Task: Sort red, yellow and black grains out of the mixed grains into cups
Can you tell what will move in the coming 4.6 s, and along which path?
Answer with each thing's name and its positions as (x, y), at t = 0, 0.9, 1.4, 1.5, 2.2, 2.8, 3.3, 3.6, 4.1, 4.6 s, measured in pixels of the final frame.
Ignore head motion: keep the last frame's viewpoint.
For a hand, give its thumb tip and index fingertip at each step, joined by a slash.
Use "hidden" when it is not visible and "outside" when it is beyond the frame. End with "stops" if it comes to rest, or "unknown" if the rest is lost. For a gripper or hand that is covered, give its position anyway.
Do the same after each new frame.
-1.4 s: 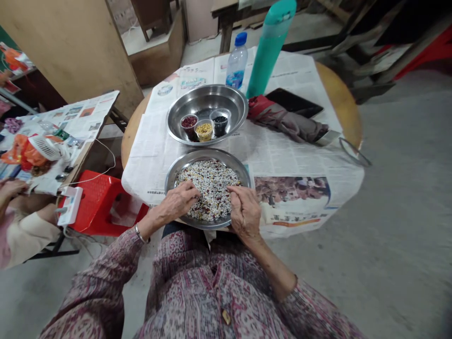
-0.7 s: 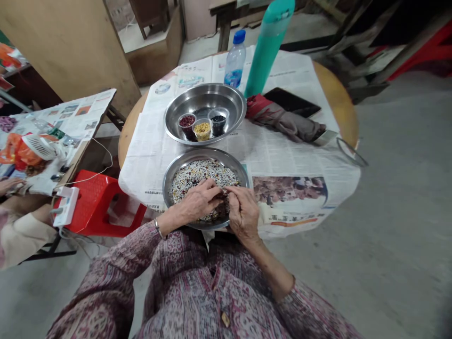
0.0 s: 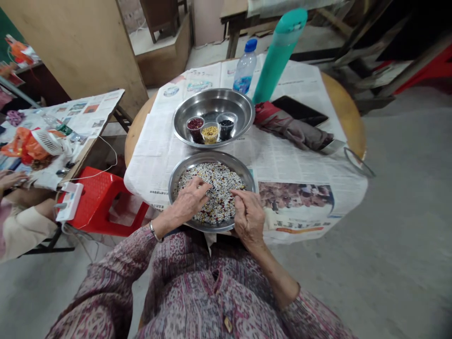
left hand: (206, 195)/(211, 189) (211, 138)/(213, 141) (224, 120)/(224, 120) (222, 122)/(223, 120) (224, 118)/(223, 120) (225, 117)/(225, 118) (228, 124)/(226, 130) (215, 205)/(211, 210) (199, 180)/(198, 180) (215, 199)/(220, 201)

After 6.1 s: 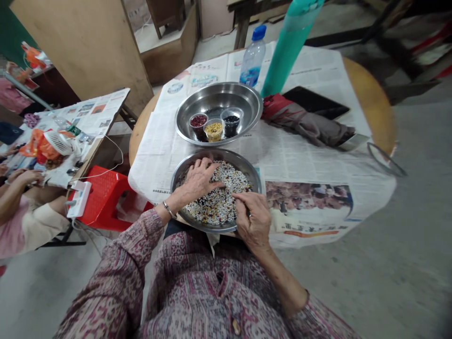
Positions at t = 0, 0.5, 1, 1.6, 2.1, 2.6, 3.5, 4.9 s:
left hand: (220, 181)/(219, 168) (214, 202)/(216, 205) (230, 194)/(230, 177) (215, 198)/(217, 199) (234, 209)/(240, 192) (216, 198)/(218, 198) (239, 211)/(241, 208) (238, 200)/(243, 192)
right hand: (239, 201)/(230, 196) (238, 201)/(230, 196) (239, 200)/(231, 196) (239, 201)/(231, 195) (246, 204)/(237, 191) (247, 204)/(238, 190) (246, 204)/(237, 189) (245, 202)/(238, 188)

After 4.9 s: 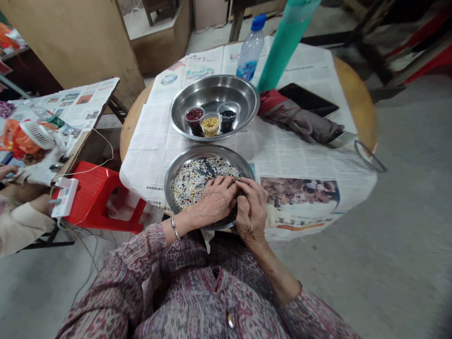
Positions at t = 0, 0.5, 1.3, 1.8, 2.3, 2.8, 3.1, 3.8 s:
left hand: (234, 197)/(238, 188) (221, 206)/(221, 206) (210, 195)/(212, 197) (214, 196)/(211, 198) (227, 188)/(231, 185) (223, 199)/(225, 200) (222, 201)/(225, 201) (221, 188)/(225, 188)
right hand: (241, 198)/(234, 184) (241, 197)/(237, 183) (237, 196)/(235, 185) (238, 196)/(235, 185) (238, 196)/(234, 184) (235, 197)/(227, 192) (234, 197)/(226, 193) (236, 196)/(230, 190)

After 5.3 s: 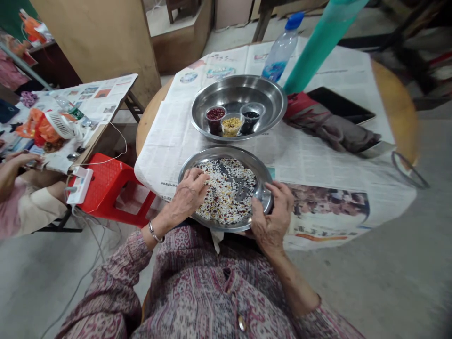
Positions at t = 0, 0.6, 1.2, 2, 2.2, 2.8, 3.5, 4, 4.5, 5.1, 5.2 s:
left hand: (208, 184)/(211, 180) (206, 182)/(209, 173) (208, 173)/(211, 173) (187, 181)/(193, 171) (182, 187)/(186, 171) (184, 186)/(186, 168) (191, 198)/(198, 187) (201, 190)/(210, 188) (198, 189)/(206, 185) (190, 186)/(201, 182) (189, 184)/(198, 183)
right hand: (255, 198)/(263, 184) (253, 198)/(255, 187) (253, 198)/(254, 189) (254, 198)/(259, 185) (253, 197)/(270, 181) (247, 196)/(252, 183) (215, 199)/(213, 187) (225, 182)/(222, 175) (225, 182)/(221, 178) (202, 194)/(196, 187) (201, 195)/(196, 191)

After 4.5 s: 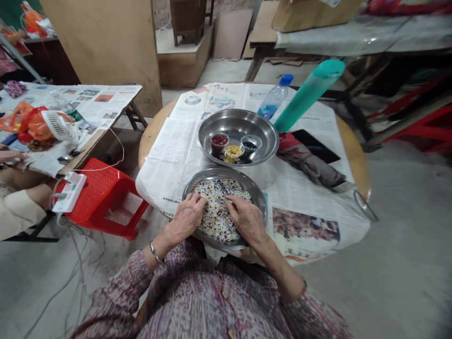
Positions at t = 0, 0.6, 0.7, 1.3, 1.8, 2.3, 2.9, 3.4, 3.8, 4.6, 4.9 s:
left hand: (202, 207)/(209, 204) (196, 204)/(207, 201) (195, 202)/(204, 202) (191, 197)/(197, 195) stops
right hand: (228, 203)/(223, 198) (206, 212)/(201, 205) (205, 214)/(199, 208) (233, 192)/(228, 193) (218, 139)/(214, 139) (216, 140)/(215, 143) (214, 186)/(211, 189) (215, 215)/(210, 217) (211, 195)/(206, 196) (227, 193)/(224, 194) (226, 162)/(224, 163)

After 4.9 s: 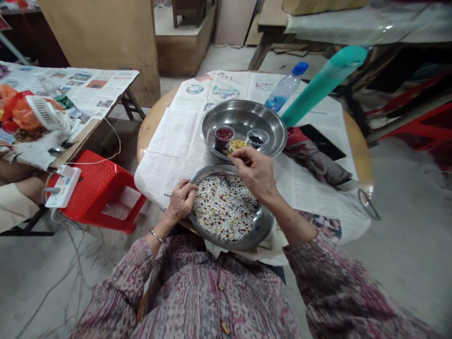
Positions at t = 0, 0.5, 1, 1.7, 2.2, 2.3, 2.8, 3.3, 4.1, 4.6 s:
right hand: (232, 158)/(230, 159) (229, 163)/(226, 163) (235, 158)/(236, 157) (242, 138)/(239, 137) (240, 145)/(232, 145) (238, 146)/(232, 147) (240, 143)/(246, 149) (231, 153)/(238, 151) (238, 149)/(239, 152) (240, 150)/(240, 152)

